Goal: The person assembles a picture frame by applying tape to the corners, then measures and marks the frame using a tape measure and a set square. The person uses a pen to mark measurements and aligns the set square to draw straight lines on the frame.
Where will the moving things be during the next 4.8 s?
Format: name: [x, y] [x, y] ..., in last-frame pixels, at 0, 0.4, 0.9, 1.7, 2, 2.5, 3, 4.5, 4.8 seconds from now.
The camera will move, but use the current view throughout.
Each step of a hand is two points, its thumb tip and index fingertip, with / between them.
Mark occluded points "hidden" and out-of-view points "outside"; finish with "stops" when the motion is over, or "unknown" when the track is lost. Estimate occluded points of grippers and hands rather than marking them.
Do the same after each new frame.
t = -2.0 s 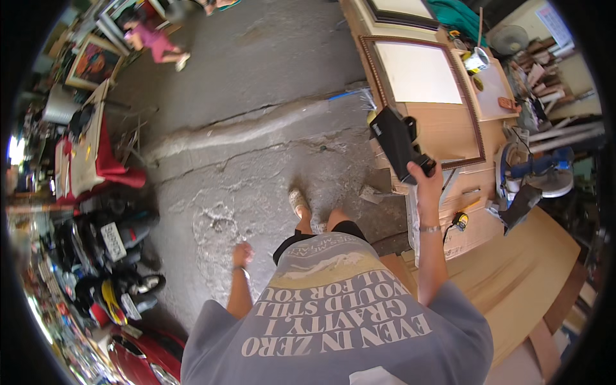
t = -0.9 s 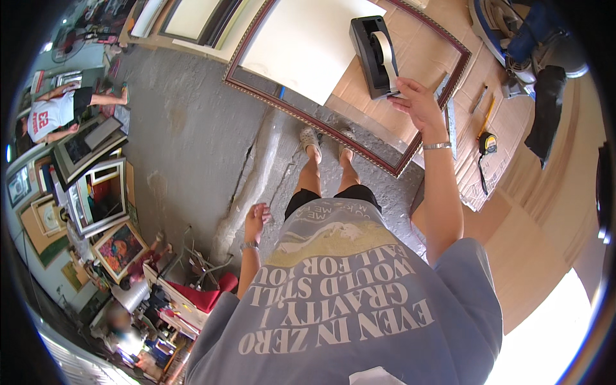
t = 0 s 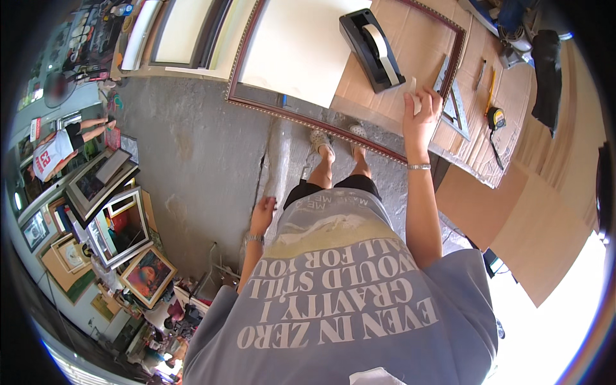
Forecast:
strip of masking tape: [414, 92] [340, 171] [335, 170] [354, 142] [355, 143] [354, 143] [355, 144] [351, 150] [354, 146]
left hand: [273, 198]/[275, 200] [340, 178]/[342, 163] [332, 165]/[329, 162] [352, 132]/[346, 128] [353, 132]/[345, 129] [353, 130]/[346, 127] [353, 132]/[346, 129] [346, 137]/[342, 135] [349, 134]/[346, 131]
right hand: [408, 96]/[415, 96] [352, 182]/[349, 166] [337, 175]/[340, 172] [359, 152]/[371, 155] [360, 152]/[373, 155] [359, 152]/[372, 155] [359, 153]/[372, 155] [354, 161]/[368, 154] [357, 155]/[370, 154]

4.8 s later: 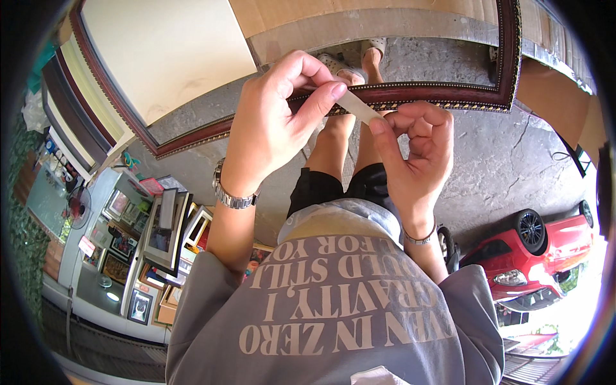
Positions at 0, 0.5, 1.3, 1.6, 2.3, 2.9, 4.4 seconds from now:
ornate dark red picture frame: [294, 38] [294, 38] [294, 38] [294, 38] [292, 42] [289, 44] outside
strip of masking tape: [359, 107] [360, 107] [358, 101] [361, 102] [358, 101] [355, 99] [341, 95]
left hand: [336, 88]/[326, 86] [337, 87]/[328, 84] [346, 96]/[331, 87] [348, 95]/[332, 84] [347, 126]/[343, 78] [349, 117]/[341, 80] [357, 90]/[327, 50]
right hand: [375, 122]/[401, 107] [378, 124]/[403, 110] [376, 117]/[390, 89] [374, 112]/[392, 86] [388, 103]/[378, 78] [380, 107]/[382, 75] outside

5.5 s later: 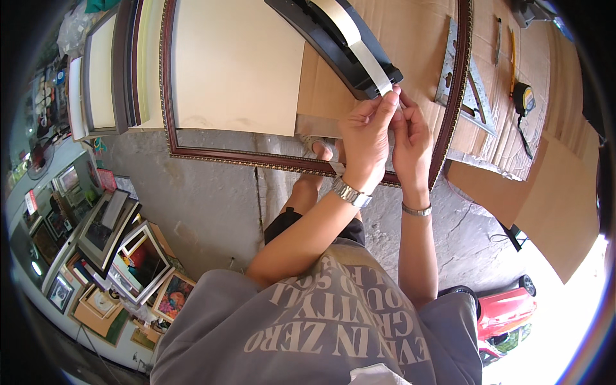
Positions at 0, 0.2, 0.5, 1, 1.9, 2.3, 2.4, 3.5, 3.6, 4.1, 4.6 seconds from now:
ornate dark red picture frame: [313, 77] [313, 77] [313, 77] [313, 77] [313, 77] [313, 77] [313, 77] [320, 57] [322, 59] [319, 64] [321, 58]
strip of masking tape: hidden hidden [396, 110] [287, 141] [166, 12] [168, 15] [168, 15] [171, 18] [171, 18] [170, 21] [158, 16]
left hand: [392, 97]/[397, 92] [389, 91]/[397, 99] [409, 124]/[412, 116] [289, 139]/[263, 111] [171, 7]/[169, 9] [170, 10]/[170, 14] [170, 9]/[169, 14] [179, 28]/[168, 17] [182, 36]/[171, 26] [176, 47]/[167, 43] [172, 47]/[169, 45]
right hand: [395, 112]/[394, 116] [399, 108]/[396, 111] [416, 136]/[412, 131] [319, 162]/[315, 156] [188, 21]/[195, 25] [189, 25]/[195, 30] [189, 24]/[195, 29] [188, 25]/[195, 29] [189, 26]/[195, 29] [187, 34]/[190, 35] [173, 26]/[178, 31]

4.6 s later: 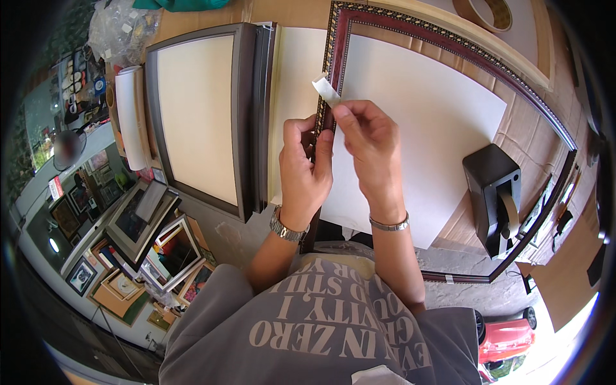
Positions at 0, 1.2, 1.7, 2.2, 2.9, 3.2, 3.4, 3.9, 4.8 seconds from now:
ornate dark red picture frame: [441, 149] [447, 145] [447, 145] [448, 145] [447, 151] [447, 156] [450, 162] [440, 140] [455, 191]
strip of masking tape: [327, 92] [330, 95] [338, 92] [341, 88] [344, 93] stops
left hand: [328, 132]/[318, 123] [327, 129]/[315, 115] [319, 73]/[325, 81] [318, 67]/[323, 62] [334, 61]/[337, 80] [328, 52]/[330, 79] [326, 54]/[308, 49] [366, 243]/[358, 234] [370, 191]/[354, 165]
right hand: [339, 109]/[338, 113] [328, 116]/[324, 117] [342, 113]/[333, 133] [340, 108]/[333, 120] [347, 147]/[344, 139] [561, 228]/[555, 215] [576, 213]/[572, 203] [542, 110]/[553, 93] [488, 258]/[486, 261]

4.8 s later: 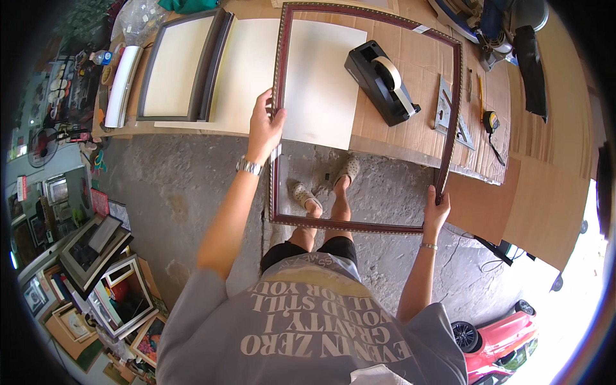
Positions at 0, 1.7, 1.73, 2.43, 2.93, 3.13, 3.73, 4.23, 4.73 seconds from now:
ornate dark red picture frame: [364, 117] [356, 151] stops
strip of masking tape: hidden [395, 224] [378, 236] [322, 248] [301, 219] [302, 214] [309, 208] stops
left hand: [286, 109]/[272, 92] [372, 218]/[372, 201] [370, 233]/[371, 208] [312, 247]/[310, 242] [310, 225]/[306, 224] [310, 218]/[301, 214] [309, 212]/[293, 211] stops
right hand: [432, 186]/[434, 194] [401, 225]/[398, 220] [390, 235]/[386, 226] [330, 250]/[333, 245] [327, 212]/[322, 202] [324, 204]/[318, 192] [321, 198]/[316, 191] [322, 197]/[316, 192] [323, 200]/[320, 195]

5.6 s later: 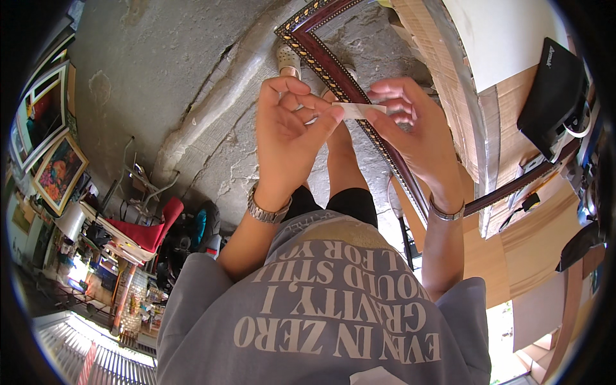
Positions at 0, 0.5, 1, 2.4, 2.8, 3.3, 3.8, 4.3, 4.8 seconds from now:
ornate dark red picture frame: [454, 96] [455, 98] [449, 99] [462, 39] [469, 64] [462, 66] stops
strip of masking tape: hidden hidden hidden hidden hidden hidden hidden [535, 196] [418, 211]
left hand: [338, 114]/[307, 87] [337, 106]/[307, 87] [327, 109]/[363, 92] [310, 107]/[300, 76] unknown
right hand: [369, 110]/[372, 89] [381, 100]/[362, 110] [363, 109]/[347, 124] [569, 185]/[571, 189] [472, 202]/[471, 206] [553, 140]/[541, 126] [549, 188]/[548, 175] [517, 197]/[519, 195] [412, 217]/[418, 210]

